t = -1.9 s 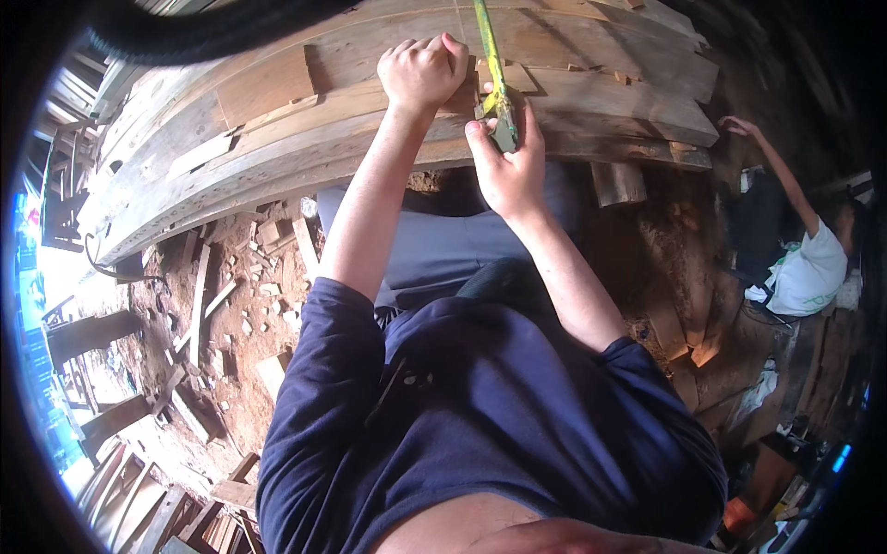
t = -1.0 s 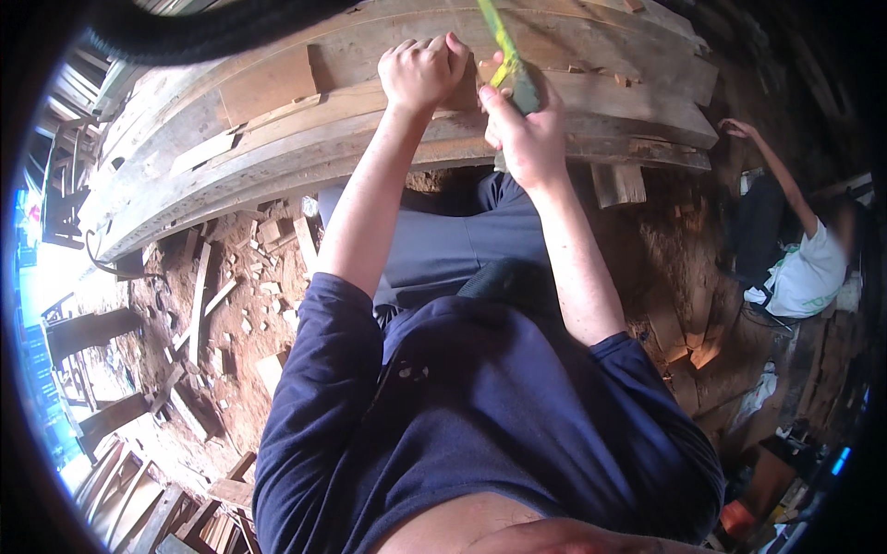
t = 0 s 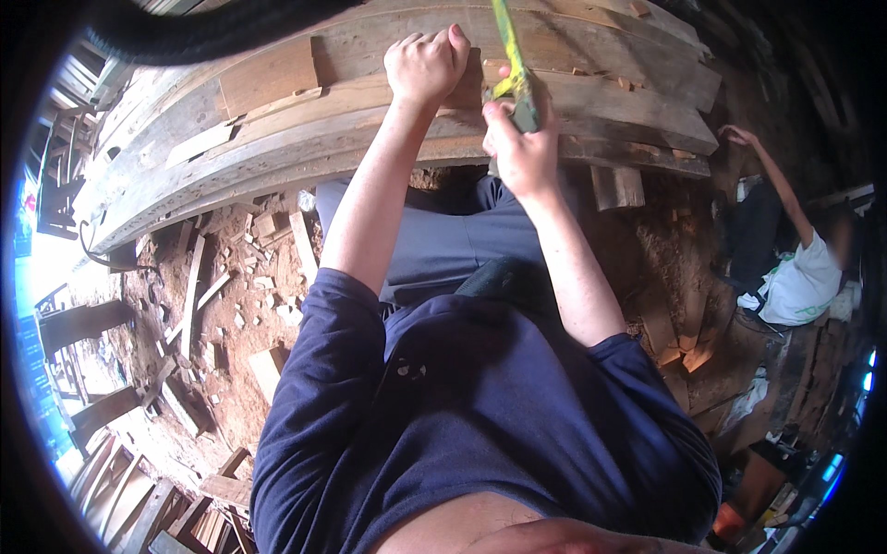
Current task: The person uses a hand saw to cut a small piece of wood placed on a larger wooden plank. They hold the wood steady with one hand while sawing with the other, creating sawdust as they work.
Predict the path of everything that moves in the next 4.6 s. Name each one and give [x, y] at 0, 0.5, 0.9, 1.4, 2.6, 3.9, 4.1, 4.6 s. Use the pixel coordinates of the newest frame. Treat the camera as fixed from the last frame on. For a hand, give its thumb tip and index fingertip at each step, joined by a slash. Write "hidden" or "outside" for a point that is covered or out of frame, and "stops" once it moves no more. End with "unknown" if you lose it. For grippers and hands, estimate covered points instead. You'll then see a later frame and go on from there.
yellow-green hacksaw: [513, 53] [508, 65] [517, 93] [515, 69] [497, 63] [504, 66] [499, 56] [514, 106]
right hand: [487, 103]/[500, 74] [483, 114]/[493, 86] [492, 155]/[507, 121] [496, 118]/[503, 87] [479, 111]/[489, 83] [486, 119]/[495, 93] [483, 110]/[488, 87] [500, 183]/[508, 150]

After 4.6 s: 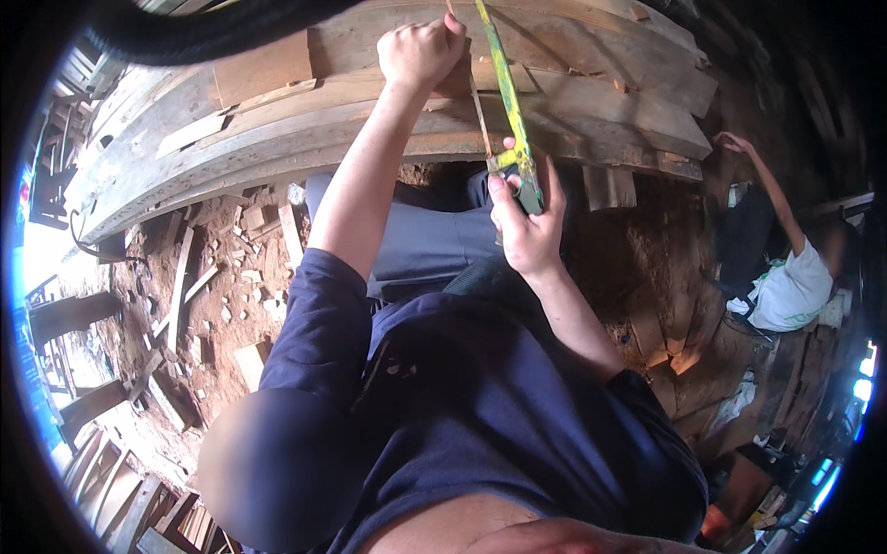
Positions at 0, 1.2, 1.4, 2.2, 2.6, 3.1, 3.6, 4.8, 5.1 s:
yellow-green hacksaw: [509, 102] [508, 90] [509, 97] [548, 40] [596, 32] [536, 34] [525, 29] [522, 33] [522, 36]
small reddish-brown wood piece: [452, 75] [454, 76] [454, 75] [443, 87] [413, 92] [362, 100] [373, 107] [409, 74] [409, 75]
left hand: [454, 19]/[439, 45] [455, 19]/[442, 45] [455, 23]/[442, 48] [458, 59]/[434, 60] [389, 103]/[406, 80] [358, 124]/[380, 97] [376, 130]/[377, 110] [435, 61]/[414, 41] [439, 64]/[414, 41]
right hand: [492, 180]/[502, 146] [494, 174]/[502, 140] [492, 177]/[502, 145] [520, 84]/[531, 55] [576, 59]/[593, 44] [536, 72]/[542, 42] [532, 76]/[537, 42] stops

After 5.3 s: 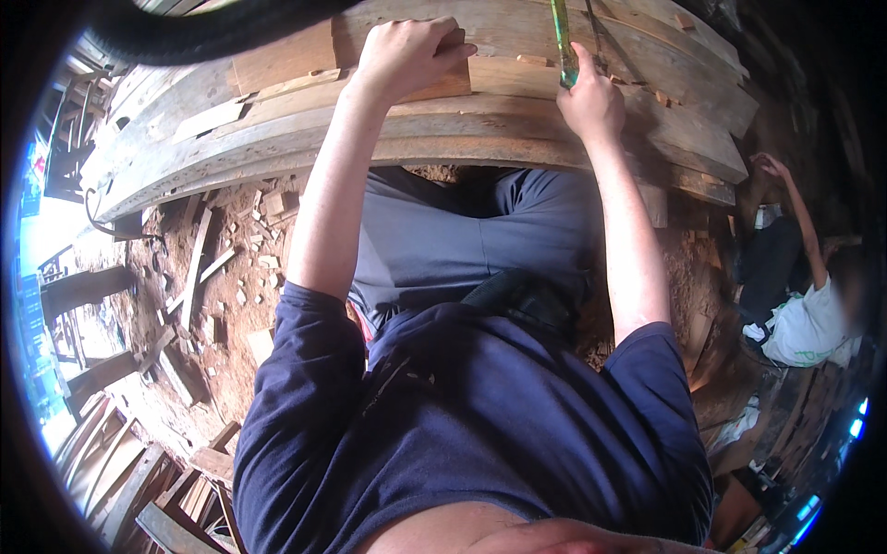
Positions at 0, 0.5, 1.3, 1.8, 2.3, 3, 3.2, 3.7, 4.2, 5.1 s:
left hand: [473, 52]/[446, 36] [478, 68]/[453, 31] [401, 26]/outside [163, 164]/[164, 152] [194, 213]/[196, 214] [362, 19]/[348, 4] [440, 43]/[413, 34] [445, 39]/[424, 25] [449, 15]/[424, 38] [445, 16]/[434, 37]
right hand: [567, 85]/[573, 44] [565, 85]/[573, 46] [565, 81]/[574, 44] [563, 81]/[575, 44] [565, 85]/[576, 44] [568, 79]/[574, 44] [566, 80]/[575, 45] [567, 79]/[574, 44] [568, 80]/[576, 43] [547, 80]/[543, 48]

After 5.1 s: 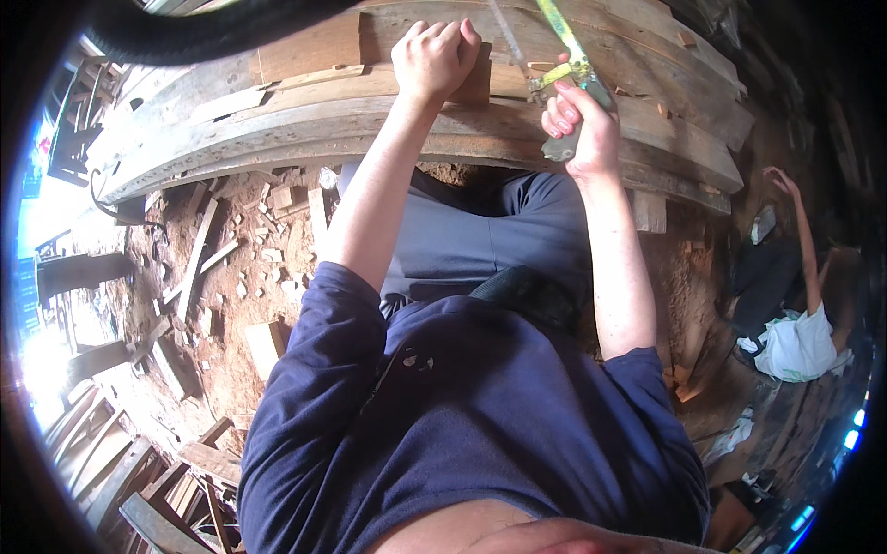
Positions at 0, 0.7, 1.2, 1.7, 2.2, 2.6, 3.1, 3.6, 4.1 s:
yellow-green hacksaw: [568, 47] [549, 42] [539, 49] [523, 50] [516, 59] [520, 47] [521, 49] [531, 75] [535, 94]
small reddish-brown wood piece: [467, 79] [468, 78] [470, 77] [469, 76] [475, 76] [482, 81] [480, 78] [488, 85] [485, 75]
left hand: [468, 23]/[457, 43] [467, 25]/[456, 43] [466, 24]/[454, 45] [467, 21]/[455, 40] [473, 22]/[462, 44] [481, 29]/[469, 49] [484, 23]/[467, 46] [492, 33]/[477, 57] [492, 23]/[475, 47]
right hand: [561, 87]/[558, 58] [531, 70]/[528, 49] [511, 91]/[516, 65] [491, 92]/[504, 68] [489, 114]/[504, 85] [495, 93]/[507, 68] [488, 98]/[498, 72] [503, 143]/[514, 114] [505, 173]/[518, 142]

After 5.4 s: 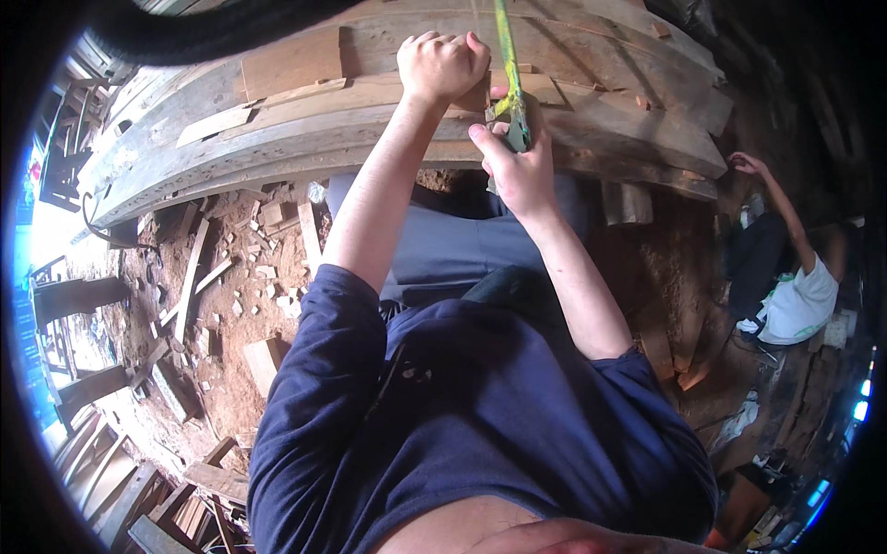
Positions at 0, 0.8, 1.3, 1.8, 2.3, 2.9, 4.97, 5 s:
yellow-green hacksaw: [510, 66] [515, 82] [515, 68] [507, 66] [512, 76] [510, 71] [525, 113] [522, 107]
right hand: [476, 128]/[492, 98] [483, 145]/[499, 117] [479, 124]/[493, 98] [480, 117]/[493, 91] [482, 124]/[495, 97] [478, 131]/[491, 105] [508, 175]/[514, 145] [504, 166]/[511, 135]

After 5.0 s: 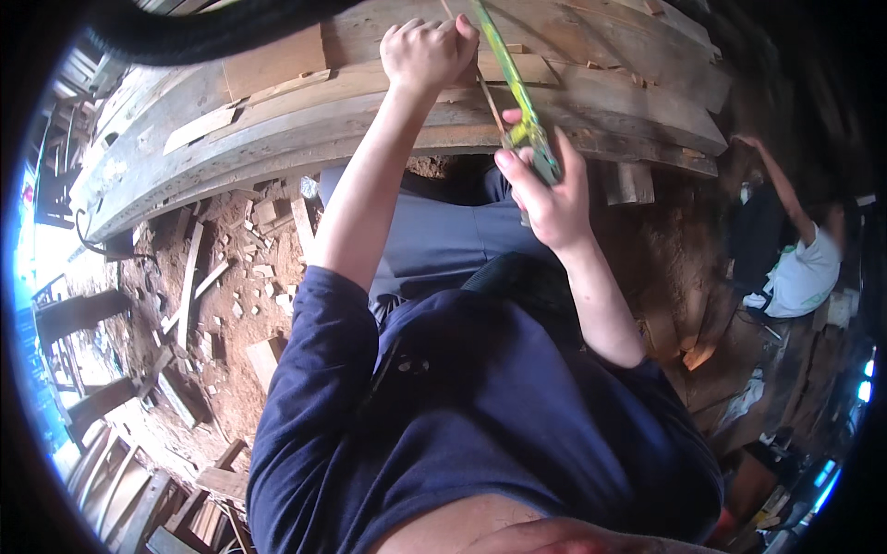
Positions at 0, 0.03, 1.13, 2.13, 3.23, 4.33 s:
yellow-green hacksaw: [517, 89] [514, 83] [499, 72] [518, 76] [525, 97] [516, 64]
right hand: [502, 154]/[507, 123] [498, 144]/[503, 112] [473, 151]/[488, 119] [501, 148]/[507, 115] [500, 193]/[515, 149] [486, 125]/[500, 94]

